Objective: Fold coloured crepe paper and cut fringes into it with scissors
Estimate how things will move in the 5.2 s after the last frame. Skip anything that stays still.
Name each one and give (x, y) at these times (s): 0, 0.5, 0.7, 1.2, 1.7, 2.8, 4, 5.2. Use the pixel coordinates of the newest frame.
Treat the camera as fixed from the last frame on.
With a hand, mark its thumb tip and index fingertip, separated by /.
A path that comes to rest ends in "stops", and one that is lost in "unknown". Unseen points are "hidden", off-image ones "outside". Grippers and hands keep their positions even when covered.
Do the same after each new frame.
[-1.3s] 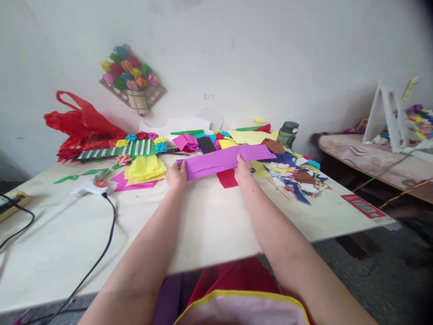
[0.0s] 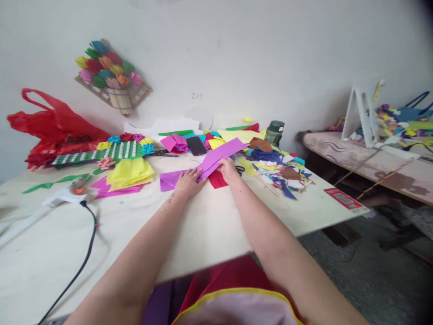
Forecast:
folded red crepe paper: (218, 179) (218, 179) (218, 179) (223, 175) (225, 172) (228, 176) (231, 170) (236, 171)
black-handled scissors: (239, 169) hidden hidden hidden hidden (235, 184) (239, 176) (242, 181)
right hand: (218, 161)/(218, 158) (226, 168)/(223, 164) (225, 170)/(226, 167) (228, 169)/(228, 167) (234, 165)/(233, 163) (230, 171)/(229, 162) (231, 161)/(229, 156) (195, 177)/(199, 168)

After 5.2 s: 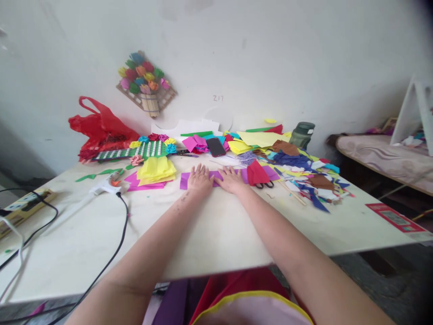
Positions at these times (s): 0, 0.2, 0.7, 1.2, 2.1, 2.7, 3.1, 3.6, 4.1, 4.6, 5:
yellow crepe paper stack: (156, 170) (156, 170) (156, 170) (156, 170) (152, 171) (146, 170) (149, 169) stops
left hand: (212, 177)/(207, 170) (216, 179)/(213, 172) (205, 179)/(197, 171) (202, 176)/(198, 168) (179, 177)/(186, 174) (172, 175)/(179, 174) (203, 172)/(207, 168) (212, 178)/(212, 171) (214, 177)/(211, 168) unknown
right hand: (214, 178)/(218, 169) (216, 178)/(218, 169) (214, 178)/(219, 169) (204, 181)/(204, 174) (205, 182)/(205, 174) (204, 183)/(205, 174) (204, 183)/(205, 174) (213, 175)/(212, 164) (213, 156)/(222, 144) (211, 154)/(220, 143) (215, 150)/(227, 141)

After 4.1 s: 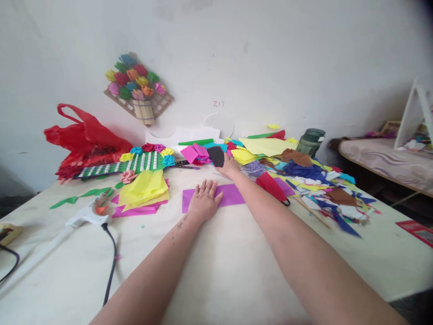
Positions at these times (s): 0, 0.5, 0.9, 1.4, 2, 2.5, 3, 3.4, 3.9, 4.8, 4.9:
black smartphone: (216, 156) (215, 154) (219, 152) (244, 156) (245, 155) (246, 160) stops
right hand: (216, 168)/(226, 154) (214, 165)/(224, 152) (218, 160)/(231, 150) (237, 163)/(252, 154) (233, 164)/(236, 156) (210, 182)/(210, 172) (210, 181)/(210, 174) (211, 180)/(211, 172) (228, 163)/(226, 158) (226, 162)/(222, 156) (226, 162)/(221, 154)

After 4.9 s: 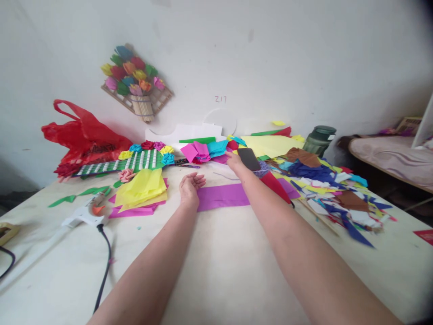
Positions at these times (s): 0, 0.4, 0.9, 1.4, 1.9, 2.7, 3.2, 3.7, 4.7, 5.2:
folded pink crepe paper rectangle: (220, 159) (219, 160) (218, 160) (220, 159) (219, 160) (220, 155) (217, 159) (220, 159) (219, 172) (218, 201)
left hand: (194, 180)/(195, 174) (195, 180)/(196, 174) (195, 179)/(197, 174) (195, 179)/(197, 174) (196, 178)/(197, 174) (196, 179)/(198, 174) (196, 179)/(198, 174) (196, 180)/(198, 174) (192, 172)/(197, 171) (208, 191)/(207, 189)
right hand: (227, 160)/(223, 152) (227, 160)/(222, 156) (224, 162)/(219, 160) (229, 160)/(224, 155) (228, 162)/(223, 156) (227, 154)/(225, 153) (222, 158)/(223, 159) (224, 152)/(226, 156) (233, 145)/(228, 157) (228, 178)/(229, 183)

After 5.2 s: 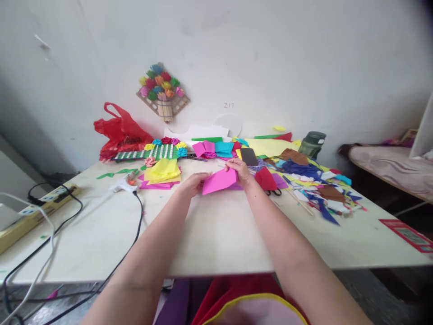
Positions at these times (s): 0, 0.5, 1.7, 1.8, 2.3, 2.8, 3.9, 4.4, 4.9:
folded pink crepe paper rectangle: (220, 181) (220, 168) (216, 179) (216, 182) (214, 177) (214, 172) (208, 178) stops
left hand: (213, 173)/(212, 173) (205, 163)/(210, 170) (199, 166)/(204, 170) (198, 165)/(204, 171) (205, 170)/(204, 172) (203, 171)/(198, 176) (188, 177)/(189, 177) (188, 181)/(188, 179) (189, 182)/(188, 180)
right hand: (228, 163)/(228, 167) (235, 162)/(235, 158) (222, 173)/(224, 171) (221, 175)/(223, 172) (225, 169)/(225, 173) (224, 169)/(226, 171) (220, 180)/(215, 176) stops

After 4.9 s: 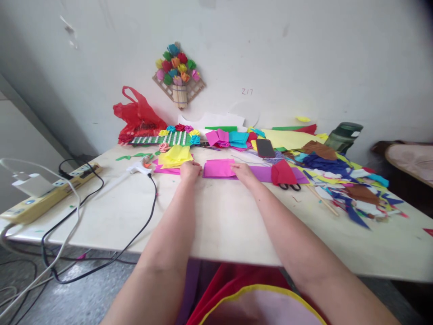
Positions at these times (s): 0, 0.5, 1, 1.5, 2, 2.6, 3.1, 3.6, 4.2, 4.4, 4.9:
left hand: (201, 169)/(200, 167) (201, 167)/(200, 167) (201, 168)/(201, 168) (201, 168)/(200, 167) (202, 168)/(200, 167) (203, 168)/(200, 168) (214, 160)/(211, 158) (228, 171)/(226, 165) stops
right hand: (231, 169)/(227, 167) (231, 170)/(227, 167) (230, 170)/(226, 167) (229, 170)/(228, 166) (229, 171)/(227, 166) (229, 171)/(227, 166) (228, 171)/(226, 167) (229, 171)/(226, 166) (240, 167)/(235, 163) (243, 167)/(239, 163) (227, 170)/(226, 164)

